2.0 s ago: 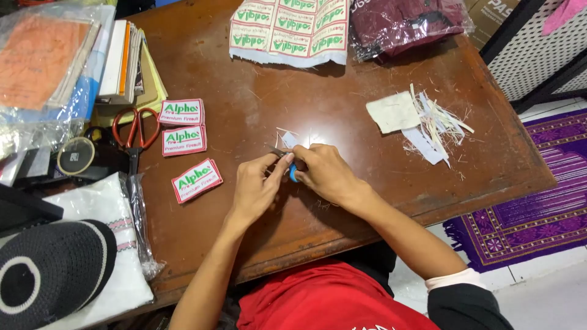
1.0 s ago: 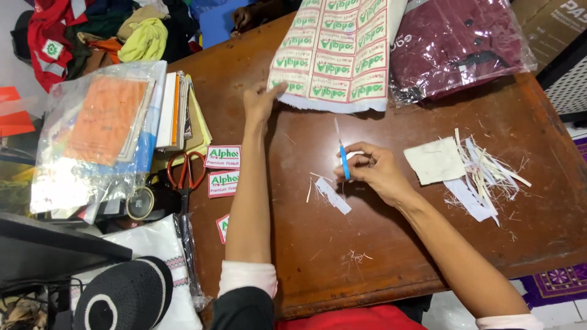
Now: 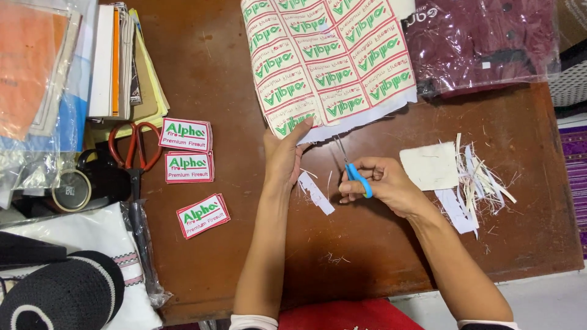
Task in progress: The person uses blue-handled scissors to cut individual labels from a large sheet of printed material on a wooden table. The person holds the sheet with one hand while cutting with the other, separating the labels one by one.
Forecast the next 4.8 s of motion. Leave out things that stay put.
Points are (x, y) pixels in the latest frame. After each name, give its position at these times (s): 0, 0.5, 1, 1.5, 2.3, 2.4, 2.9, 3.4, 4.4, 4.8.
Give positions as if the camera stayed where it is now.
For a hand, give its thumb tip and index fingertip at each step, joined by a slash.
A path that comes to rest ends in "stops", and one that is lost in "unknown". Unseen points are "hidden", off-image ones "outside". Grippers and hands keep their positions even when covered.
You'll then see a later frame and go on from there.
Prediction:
blue-handled scissors: (351, 171) (339, 155) (338, 155) (341, 155) (341, 157) (341, 157) (342, 156) (342, 155) (341, 157) (338, 161)
large sheet of Alpha labels: (326, 57) (324, 64) (326, 70) stops
left hand: (314, 116)/(295, 113) (314, 114)/(300, 107) (322, 123)/(303, 112) (319, 124)/(302, 113) (316, 122)/(309, 112) (317, 124)/(310, 116) (318, 127)/(311, 125) (323, 133)/(311, 130) (324, 136)/(307, 122) (322, 129)/(305, 116)
right hand: (338, 189)/(340, 179) (328, 175)/(332, 168) (327, 177)/(330, 166) (334, 178)/(335, 168) (333, 184)/(335, 170) (333, 184)/(335, 170) (333, 184)/(334, 166) (332, 184)/(334, 164) (330, 184)/(333, 167) (330, 189)/(331, 171)

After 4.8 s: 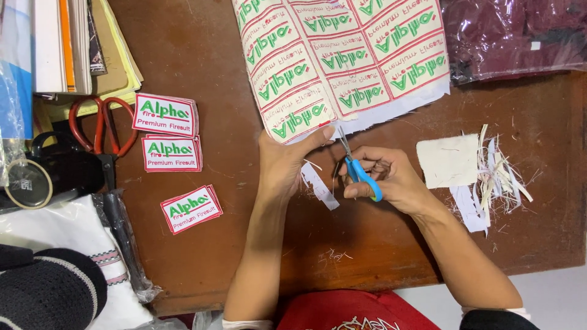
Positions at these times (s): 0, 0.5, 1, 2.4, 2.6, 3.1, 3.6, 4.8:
left hand: (336, 126)/(314, 105) (333, 127)/(310, 107) (336, 130)/(316, 114) (337, 133)/(318, 118) (336, 134)/(316, 117) (336, 134)/(315, 116) (341, 118)/(316, 101) (340, 125)/(317, 104)
right hand: (341, 195)/(342, 173) (340, 193)/(344, 176) (338, 190)/(345, 177) (327, 180)/(335, 173) (327, 181)/(335, 174) (332, 182)/(340, 171) stops

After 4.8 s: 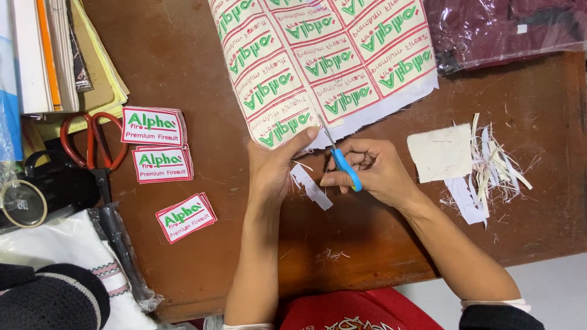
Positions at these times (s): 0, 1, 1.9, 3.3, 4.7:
blue-handled scissors: (337, 154) (337, 154) (334, 161) (332, 164) (330, 166)
left hand: (321, 126)/(299, 106) (323, 117)/(299, 94) (318, 138)/(298, 114) stops
right hand: (323, 184)/(329, 169) (318, 183)/(327, 170) (319, 184)/(327, 175) (315, 189)/(324, 178) (313, 185)/(324, 181)

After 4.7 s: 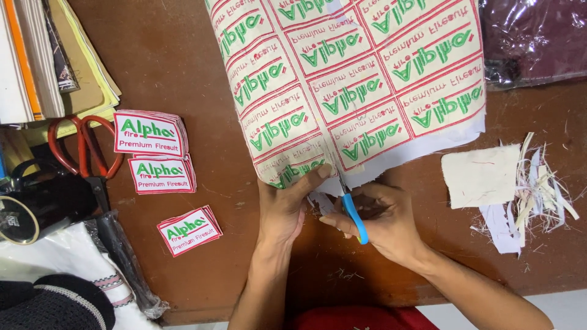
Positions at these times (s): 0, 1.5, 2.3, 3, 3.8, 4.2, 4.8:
blue-handled scissors: (347, 197) (347, 195) (346, 194) (346, 192) (347, 189) (346, 201) (344, 213)
large sheet of Alpha labels: (348, 78) (346, 79) (346, 80) (346, 79) (347, 79) (349, 90) (343, 91)
left hand: (330, 171)/(308, 135) (330, 174)/(307, 135) (329, 173)/(308, 138) (329, 172)/(312, 137) (333, 178)/(312, 136) (307, 172)/(290, 138) (313, 188)/(287, 140)
right hand: (326, 219)/(338, 214) (327, 220)/(339, 211) (325, 220)/(338, 212) (322, 219)/(335, 216) (323, 213)/(338, 214) (322, 227)/(335, 221) (320, 236)/(334, 236)

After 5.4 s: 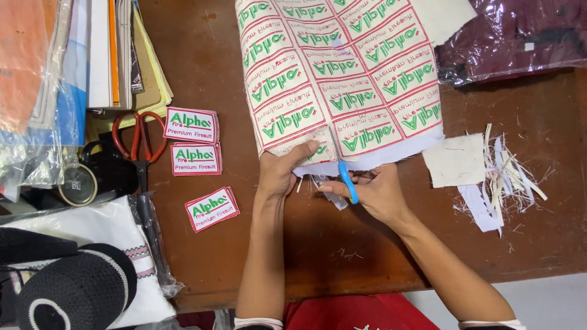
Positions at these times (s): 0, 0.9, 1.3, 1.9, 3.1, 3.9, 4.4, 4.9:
right hand: (317, 184)/(332, 173) (317, 180)/(337, 192) (306, 181)/(330, 182) (312, 181)/(330, 179) (313, 184)/(325, 171) (322, 188)/(328, 162) (318, 174)/(327, 148) (318, 178)/(327, 156)

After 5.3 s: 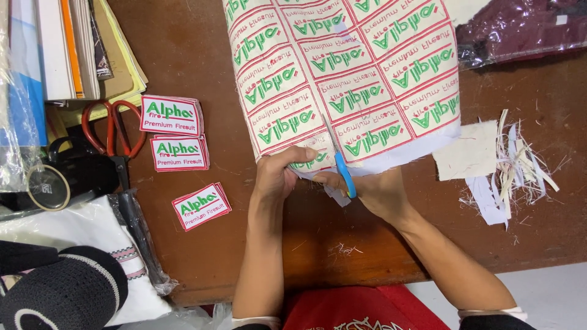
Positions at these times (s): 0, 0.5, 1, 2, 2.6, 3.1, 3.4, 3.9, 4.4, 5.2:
blue-handled scissors: (338, 158) (346, 176) (435, 219) (407, 252) (374, 188) (362, 170) (366, 171) (347, 164) (349, 167) (349, 171)
large sheet of Alpha labels: (345, 74) (345, 73) (341, 72) (331, 100) (332, 93) (329, 85) (327, 91) (329, 89) (334, 93) (336, 96)
left hand: (311, 154)/(305, 119) (308, 154)/(298, 115) (306, 146)/(301, 116) (309, 165)/(294, 123) (302, 178)/(298, 149) (299, 178)/(299, 155) (295, 177)/(300, 158) (296, 175)/(300, 146) (299, 180)/(300, 142) (296, 184)/(294, 144)
right hand: (316, 184)/(328, 154) (327, 211)/(342, 198) (421, 268)/(428, 225) (388, 297)/(391, 257) (381, 235)/(380, 209) (370, 213)/(369, 187) (376, 212)/(389, 192) (357, 207)/(363, 181) (364, 210)/(362, 185) (360, 212)/(359, 186)

